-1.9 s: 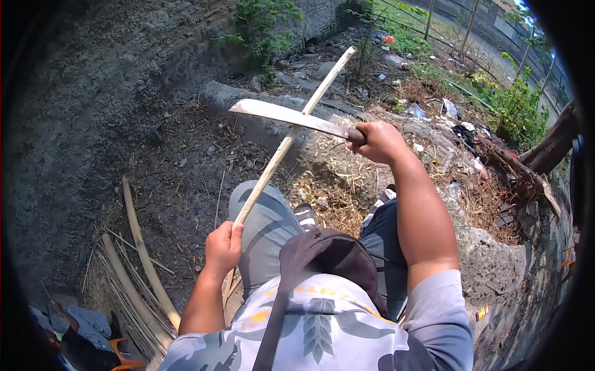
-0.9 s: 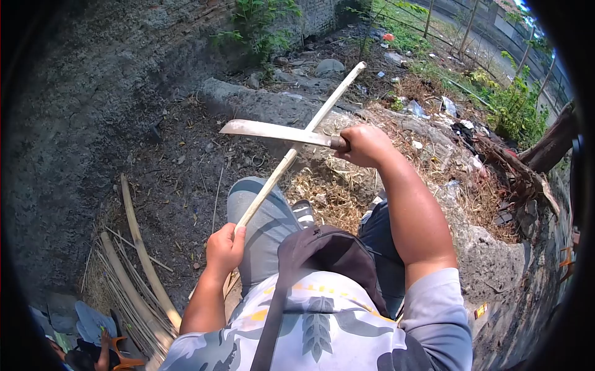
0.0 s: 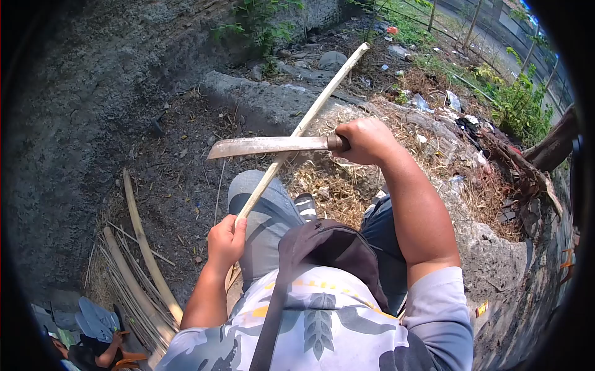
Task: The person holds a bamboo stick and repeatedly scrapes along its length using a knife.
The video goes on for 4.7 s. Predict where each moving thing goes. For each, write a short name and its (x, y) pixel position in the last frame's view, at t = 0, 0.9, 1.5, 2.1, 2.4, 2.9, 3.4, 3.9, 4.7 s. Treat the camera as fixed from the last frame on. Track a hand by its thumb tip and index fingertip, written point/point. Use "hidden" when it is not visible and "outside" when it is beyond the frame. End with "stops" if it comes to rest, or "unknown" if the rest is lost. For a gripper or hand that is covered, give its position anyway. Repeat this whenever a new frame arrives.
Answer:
machete with wooden handle: (281, 144) (272, 127) (298, 82) (257, 161) (282, 100) (261, 132) (264, 113) (275, 109) (278, 118)
pale bamboo stick: (284, 156) (275, 141) (279, 130) (274, 131) (276, 134) (282, 119) (276, 129) (280, 137) (272, 141)
right hand: (338, 156)/(348, 144) (338, 142)/(348, 133) (351, 124)/(358, 119) (332, 155)/(331, 145) (345, 130)/(352, 123) (335, 142)/(335, 135) (337, 136)/(340, 131) (343, 135)/(351, 129) (340, 141)/(349, 134)

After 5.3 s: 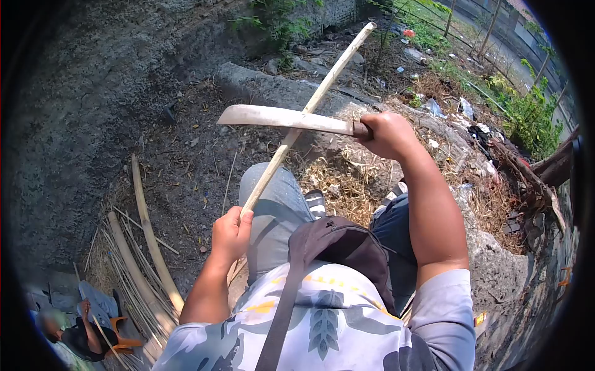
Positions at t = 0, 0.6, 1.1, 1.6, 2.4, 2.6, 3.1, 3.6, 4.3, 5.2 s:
machete with wooden handle: (296, 119) (336, 62) (310, 93) (293, 123) (301, 121) (306, 104) (322, 78) (287, 131) (284, 139) (285, 141)
pale bamboo stick: (291, 138) (283, 145) (272, 133) (337, 116) (333, 114) (317, 119) (313, 116) (309, 111) (309, 114) (312, 122)
left hand: (250, 212)/(247, 218) (248, 210)/(242, 213) (250, 205)/(242, 209) (283, 178)/(275, 181) (267, 186)/(268, 194) (262, 184)/(266, 192) (259, 187)/(263, 193) (265, 186)/(270, 193) (270, 182)/(272, 190) (274, 183)/(276, 192)
right hand: (359, 139)/(369, 131) (378, 111)/(390, 109) (369, 126)/(384, 121) (361, 133)/(372, 129) (366, 138)/(376, 131) (365, 135)/(377, 128) (370, 122)/(381, 117) (358, 143)/(363, 137) (353, 145)/(362, 139) (352, 153)/(355, 146)

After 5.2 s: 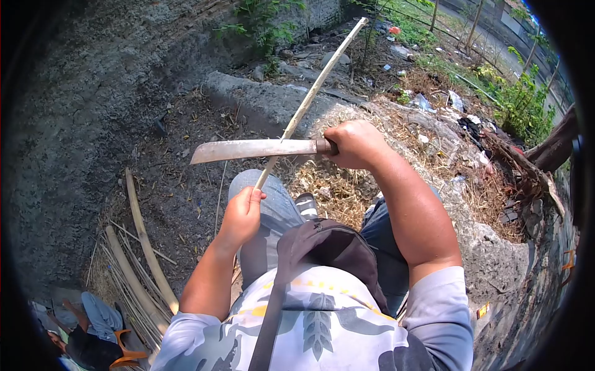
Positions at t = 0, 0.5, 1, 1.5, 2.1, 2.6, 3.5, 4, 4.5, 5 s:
machete with wooden handle: (266, 147) (270, 142) (328, 73) (268, 159) (261, 152) (267, 150) (271, 153) (279, 117) (269, 141) (286, 102)
pale bamboo stick: (292, 127) (295, 126) (274, 127) (291, 131) (285, 122) (289, 129) (296, 138) (277, 143) (279, 127) (282, 135)
left hand: (258, 190)/(261, 198) (260, 191)/(264, 199) (240, 197)/(245, 205) (252, 198)/(258, 205) (251, 189)/(258, 197) (253, 196)/(258, 202) (253, 207)/(258, 213) (244, 211)/(250, 216) (248, 201)/(256, 208) (252, 206)/(259, 212)
right hand: (333, 155)/(336, 148) (333, 151)/(339, 144) (357, 119)/(369, 116) (335, 157)/(338, 147) (333, 157)/(335, 148) (328, 158)/(337, 150) (334, 155)/(338, 147) (331, 150)/(339, 143) (333, 152)/(340, 145) (349, 133)/(349, 126)

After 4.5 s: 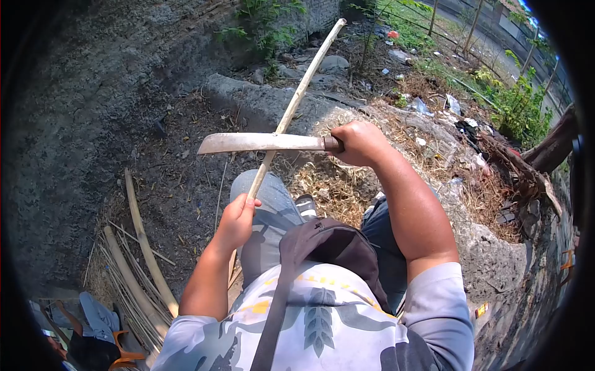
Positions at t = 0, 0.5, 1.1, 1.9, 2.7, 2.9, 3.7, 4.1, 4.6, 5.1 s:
machete with wooden handle: (271, 141) (289, 104) (282, 111) (269, 123) (313, 88) (308, 89) (259, 163) (318, 77) (276, 126) (279, 120)
pale bamboo stick: (282, 128) (285, 136) (281, 137) (281, 133) (282, 143) (280, 141) (292, 129) (283, 136) (290, 142) (286, 141)
left hand: (250, 200)/(259, 207) (254, 204)/(261, 211) (249, 209)/(257, 216) (249, 206)/(256, 214) (250, 213)/(258, 223) (251, 215)/(258, 223) (267, 195)/(274, 205) (256, 209)/(263, 217) (260, 210)/(267, 219) (255, 213)/(260, 221)
right hand: (334, 152)/(341, 145) (350, 134)/(349, 128) (344, 140)/(344, 131) (338, 146)/(337, 139) (362, 128)/(361, 122) (356, 131)/(357, 124) (329, 156)/(328, 150) (356, 128)/(361, 122) (346, 146)/(343, 139) (345, 137)/(347, 132)

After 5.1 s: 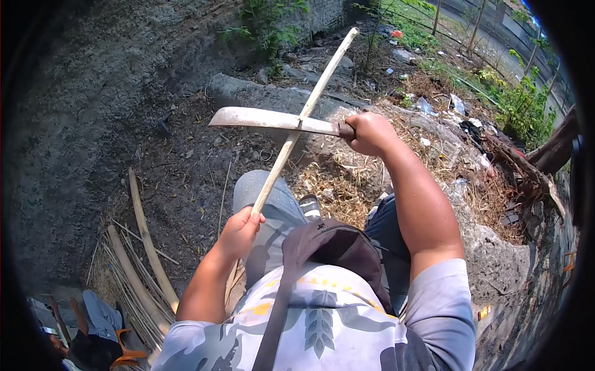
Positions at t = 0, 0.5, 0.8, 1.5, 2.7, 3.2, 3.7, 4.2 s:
machete with wooden handle: (283, 121) (270, 163) (315, 83) (266, 132) (283, 118) (326, 82) (300, 90) (268, 184)
pale bamboo stick: (290, 142) (293, 143) (286, 146) (278, 144) (272, 146) (271, 152) (271, 152) (297, 152)
left hand: (258, 214)/(264, 222) (264, 213)/(270, 221) (255, 217)/(261, 225) (254, 215)/(260, 223) (237, 225)/(237, 236) (237, 232)/(232, 240) (239, 235)/(234, 242) (250, 233)/(243, 239)
right hand: (350, 138)/(351, 133) (338, 159)/(339, 152) (355, 127)/(361, 123) (333, 152)/(335, 144) (346, 145)/(353, 137) (361, 131)/(371, 125) (353, 130)/(358, 124) (337, 166)/(333, 160)

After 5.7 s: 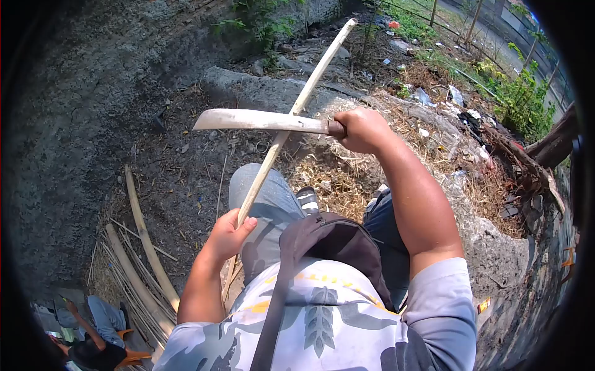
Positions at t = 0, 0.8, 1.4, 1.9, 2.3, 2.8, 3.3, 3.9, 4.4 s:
machete with wooden handle: (271, 121) (266, 142) (266, 128) (337, 53) (269, 125) (266, 134) (265, 148) (274, 122) (316, 74)
pale bamboo stick: (278, 144) (276, 129) (285, 118) (277, 146) (271, 140) (282, 146) (300, 137) (281, 136) (276, 136)
left hand: (256, 220)/(251, 225) (239, 215)/(243, 229) (255, 207)/(261, 220) (237, 226)/(241, 240) (239, 221)/(244, 234) (247, 222)/(250, 234) (253, 222)/(256, 233) (243, 218)/(247, 231) (239, 221)/(243, 233)
right hand: (344, 138)/(342, 132) (342, 143)/(341, 138) (337, 142)/(337, 135) (368, 112)/(371, 108) (343, 138)/(340, 131) (345, 139)/(342, 133) (337, 152)/(337, 144) (344, 138)/(347, 133) (366, 122)/(368, 115)

